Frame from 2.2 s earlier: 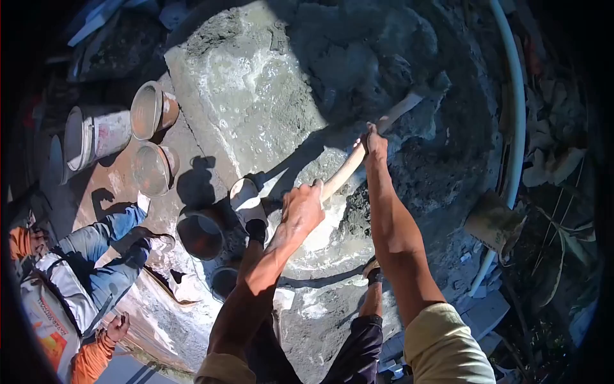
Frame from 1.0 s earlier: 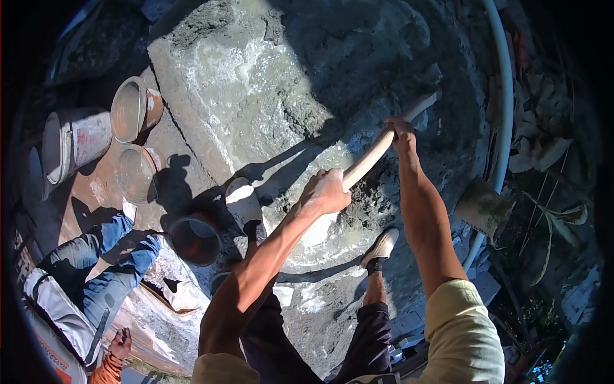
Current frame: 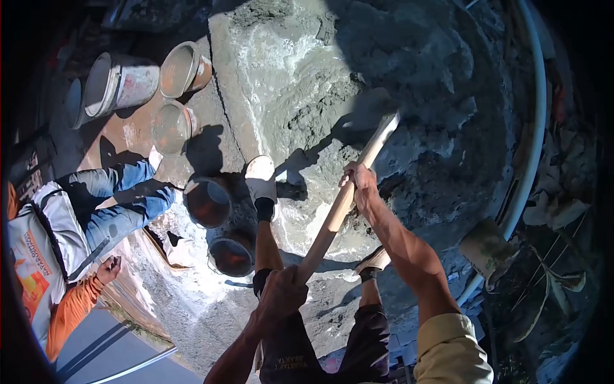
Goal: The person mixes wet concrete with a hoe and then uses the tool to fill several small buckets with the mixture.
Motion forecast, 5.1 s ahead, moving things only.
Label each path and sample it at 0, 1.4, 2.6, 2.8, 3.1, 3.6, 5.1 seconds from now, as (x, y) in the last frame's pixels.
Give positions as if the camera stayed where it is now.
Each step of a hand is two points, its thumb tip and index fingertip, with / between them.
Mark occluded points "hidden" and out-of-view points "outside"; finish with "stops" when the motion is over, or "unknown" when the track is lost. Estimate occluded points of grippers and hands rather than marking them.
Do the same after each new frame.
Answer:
wooden-handled hoe: (365, 161) (383, 195) (377, 139) (347, 55) (339, 95) (375, 160) (343, 56)
left hand: (302, 283)/(298, 277) (372, 336)/(368, 329) (375, 288)/(371, 282) (359, 177)/(353, 168) (358, 205)/(354, 200) (371, 303)/(364, 295) (356, 143)/(350, 142)
right hand: (348, 167)/(348, 169) (366, 279)/(370, 273) (366, 223)/(369, 224) (342, 88)/(344, 93) (340, 133)/(343, 133) (359, 249)/(363, 251) (338, 72)/(348, 74)

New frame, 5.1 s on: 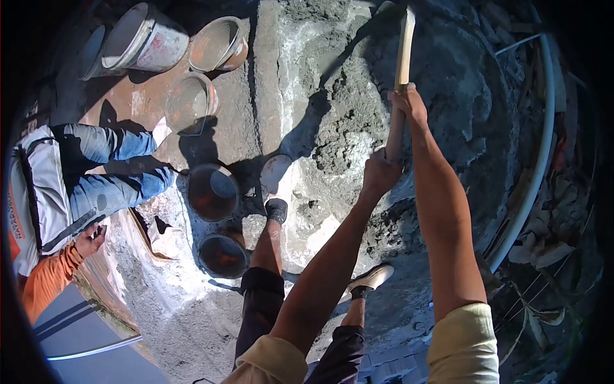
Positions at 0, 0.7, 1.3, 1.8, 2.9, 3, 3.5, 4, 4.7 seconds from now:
wooden-handled hoe: (402, 77) (379, 211) (417, 120) (386, 189) (375, 185) (373, 197) (351, 288) (333, 254) (424, 201)
left hand: (397, 162)/(390, 160) (356, 358)/(351, 353) (374, 233)/(369, 230) (350, 313)/(344, 309) (291, 295)/(281, 293) (257, 306)/(252, 300) (205, 334)/(195, 311) (348, 172)/(347, 187) (565, 89)/(553, 87)
right hand: (391, 91)/(399, 95) (360, 273)/(362, 271) (399, 128)/(400, 128) (367, 221)/(368, 223) (352, 182)/(353, 183) (349, 193)/(347, 198) (372, 260)/(367, 266) (335, 266)/(330, 261) (386, 192)/(382, 182)

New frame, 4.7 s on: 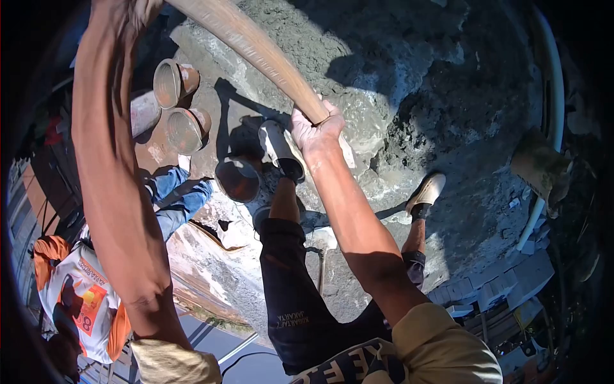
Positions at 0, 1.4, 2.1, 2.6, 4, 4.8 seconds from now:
wooden-handled hoe: (299, 94) (383, 118) (371, 115) (314, 80) (382, 119) (347, 88)
right hand: (328, 101)/(318, 95) (372, 156)/(375, 157) (371, 151)/(373, 153) (318, 93)/(320, 94) (380, 177)/(388, 174) (350, 139)/(354, 132)

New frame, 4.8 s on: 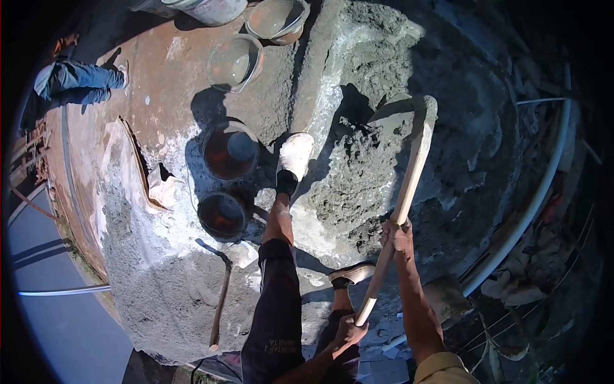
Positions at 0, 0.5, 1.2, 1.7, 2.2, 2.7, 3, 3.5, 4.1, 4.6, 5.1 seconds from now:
wooden-handled hoe: (409, 187) (360, 156) (398, 104) (417, 173) (395, 151) (462, 135) (438, 113) (387, 178) (480, 121) (404, 165) (464, 194)
left hand: (367, 321)/(362, 315) (358, 271)/(352, 271) (380, 215)/(373, 221) (365, 305)/(353, 299) (346, 256)/(337, 253) (409, 216)/(401, 215) (405, 171)/(394, 176) (325, 287)/(319, 285) (453, 146)/(447, 149) (345, 260)/(336, 255) (386, 259)/(379, 256)
right hand: (387, 220)/(392, 218) (357, 173)/(358, 170) (388, 114)/(388, 115) (387, 217)/(392, 215) (374, 181)/(375, 181) (440, 148)/(442, 152) (427, 115)/(424, 121) (362, 208)/(361, 207) (463, 124)/(463, 132) (393, 165)/(391, 168) (447, 194)/(449, 199)

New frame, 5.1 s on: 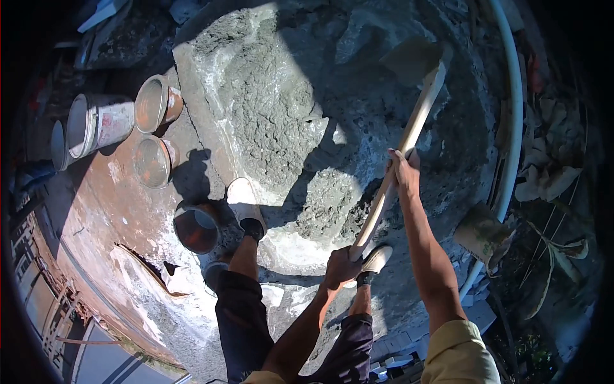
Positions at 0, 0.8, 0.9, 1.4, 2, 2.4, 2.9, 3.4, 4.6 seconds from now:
wooden-handled hoe: (411, 136) (330, 188) (343, 209) (373, 159) (312, 261) (322, 191) (439, 359) (446, 350) (421, 284)
left hand: (363, 256)/(356, 255) (264, 299)/(257, 295) (248, 313)/(243, 306) (325, 216)/(318, 207) (246, 375)/(237, 368) (267, 288)/(262, 281) outside outside unknown
right hand: (390, 151)/(398, 153) (309, 194)/(312, 195) (306, 218)/(309, 220) (374, 146)/(375, 149) (288, 270)/(289, 272) (310, 188)/(308, 192) (466, 284)/(467, 295) (459, 282)/(460, 292) (465, 324)/(467, 301)

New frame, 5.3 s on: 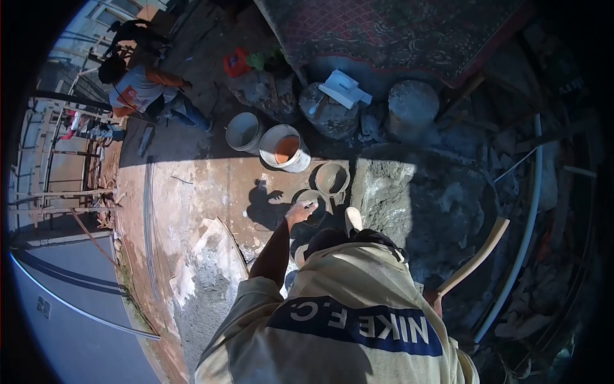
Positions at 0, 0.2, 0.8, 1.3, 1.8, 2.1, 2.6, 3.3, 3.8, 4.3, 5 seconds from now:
wooden-handled hoe: (459, 276) (448, 275) (458, 230) (441, 163) (412, 186) (413, 191) (455, 173) (400, 277) (390, 265) (397, 253) (391, 239)
left hand: (317, 205)/(313, 211) (312, 147)/(309, 147) (404, 89)/(398, 91) (461, 82)/(454, 100) (443, 132)/(451, 136) (448, 133)/(456, 141) (482, 112)/(483, 112) (416, 217)/(415, 219) (397, 230)/(398, 232) (411, 206)/(414, 206) (400, 175)/(401, 173)
right hand: (439, 285)/(436, 282) (439, 273)/(435, 271) (448, 212)/(443, 211) (430, 210)/(425, 204) (390, 229)/(393, 222) (387, 222)/(388, 217) (440, 192)/(437, 190) (403, 272)/(398, 273) (397, 251)/(384, 256) (398, 252)/(394, 250) (402, 233)/(397, 233)

